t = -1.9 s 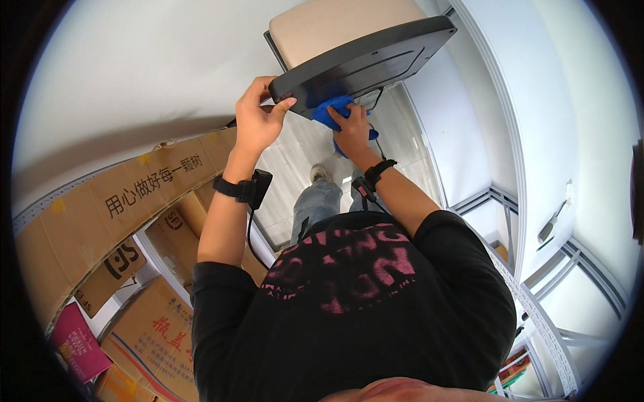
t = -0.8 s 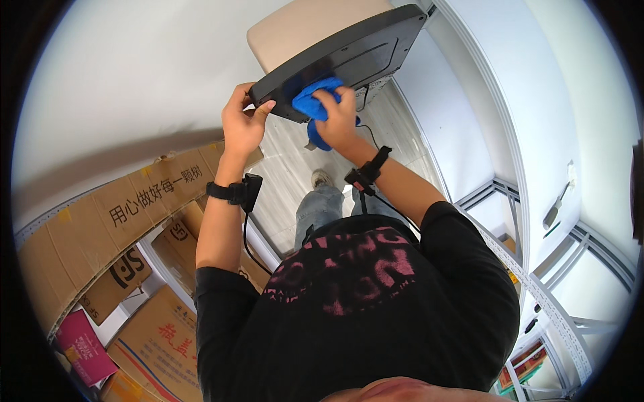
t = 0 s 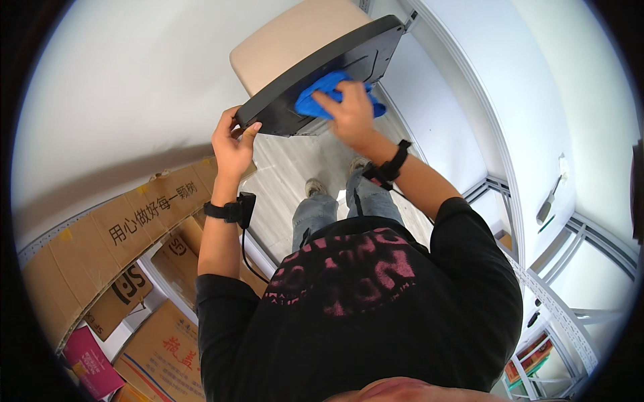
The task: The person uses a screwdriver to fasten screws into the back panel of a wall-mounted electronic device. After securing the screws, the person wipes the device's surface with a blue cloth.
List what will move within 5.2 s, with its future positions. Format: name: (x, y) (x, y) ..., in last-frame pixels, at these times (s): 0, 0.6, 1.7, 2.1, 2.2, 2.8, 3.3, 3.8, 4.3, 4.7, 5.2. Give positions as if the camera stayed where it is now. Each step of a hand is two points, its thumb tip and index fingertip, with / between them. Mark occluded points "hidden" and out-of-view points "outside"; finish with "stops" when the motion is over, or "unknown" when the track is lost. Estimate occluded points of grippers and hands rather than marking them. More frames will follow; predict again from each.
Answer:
blue cloth: (330, 95) (383, 67) (304, 120) (312, 124) (316, 123) (372, 72) (370, 88) (343, 105) (307, 131) (318, 131) (305, 131)
left hand: (258, 121)/(247, 110) (258, 121)/(246, 109) (261, 118)/(249, 105) (260, 121)/(248, 108) (261, 121)/(248, 107) (259, 122)/(246, 107) (259, 123)/(246, 108) (262, 125)/(250, 109) (265, 125)/(251, 109) (284, 137)/(275, 122) (284, 131)/(277, 115)
right hand: (337, 111)/(320, 92) (380, 83)/(371, 64) (312, 127)/(293, 117) (322, 133)/(306, 120) (324, 132)/(309, 120) (377, 89)/(368, 64) (369, 100)/(369, 79) (345, 119)/(342, 99) (316, 143)/(304, 127) (325, 145)/(312, 128) (302, 139)/(299, 134)

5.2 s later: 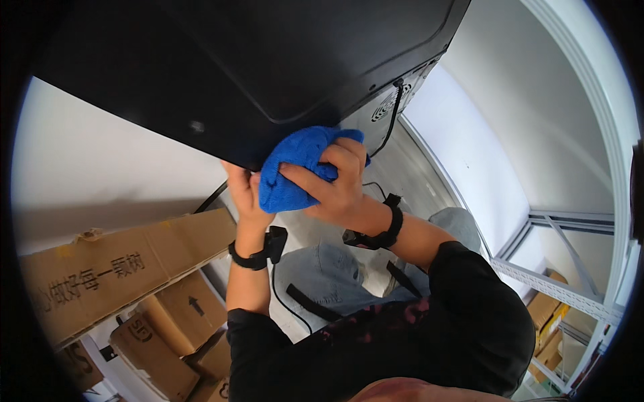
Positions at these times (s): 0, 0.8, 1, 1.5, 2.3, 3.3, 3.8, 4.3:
blue cloth: (302, 166) (307, 152) (336, 121) (318, 143) (415, 77) (407, 81) (402, 89) (431, 77)
left hand: (257, 168)/(245, 136) (243, 150)/(238, 120) (238, 151)/(230, 119) (232, 149)/(226, 117) (340, 131)/(349, 108) (368, 117)/(377, 71) (364, 122)/(382, 85) (361, 123)/(376, 89)
right hand: (297, 184)/(287, 169) (302, 163)/(286, 157) (341, 136)/(326, 125) (325, 148)/(305, 142) (413, 85)/(414, 61) (409, 89)/(403, 62) (403, 97)/(396, 73) (426, 85)/(424, 58)

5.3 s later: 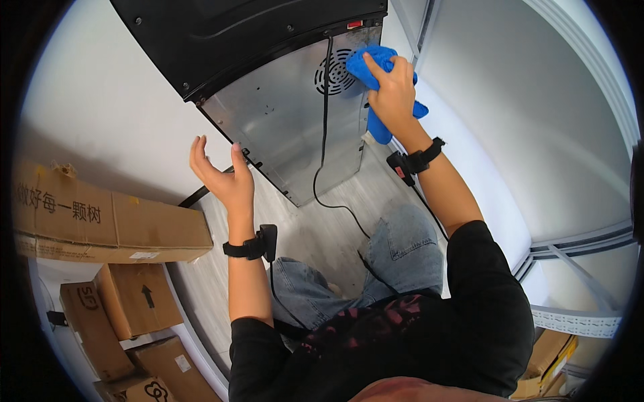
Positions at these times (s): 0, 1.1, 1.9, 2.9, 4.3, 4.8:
blue cloth: (376, 72) (371, 95) (278, 92) (296, 85) (284, 135) (270, 127)
left hand: (239, 144)/(210, 132) (244, 148)/(228, 137) (252, 143)/(235, 133) (246, 146)/(233, 135) stops
right hand: (381, 85)/(367, 55) (373, 102)/(366, 76) (286, 113)/(260, 86) (309, 97)/(286, 66) (291, 148)/(267, 136) (269, 139)/(249, 128)

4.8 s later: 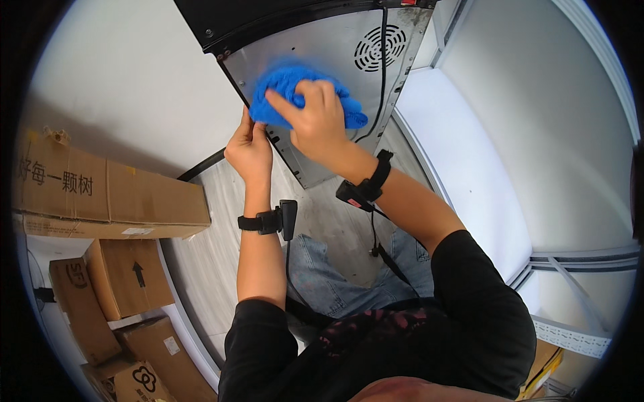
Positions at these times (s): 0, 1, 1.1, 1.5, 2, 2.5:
blue cloth: (297, 97) (300, 123) (303, 125) (352, 104) (346, 125) (364, 107)
left hand: (261, 119)/(247, 108) (257, 123)/(248, 109) (260, 121)/(248, 108) (279, 117)/(243, 104) (277, 114)/(242, 98) (276, 112)/(244, 102)
right hand: (294, 111)/(273, 96) (302, 135)/(280, 125) (302, 136)/(280, 127) (354, 115)/(345, 94) (350, 138)/(346, 111) (359, 117)/(367, 95)

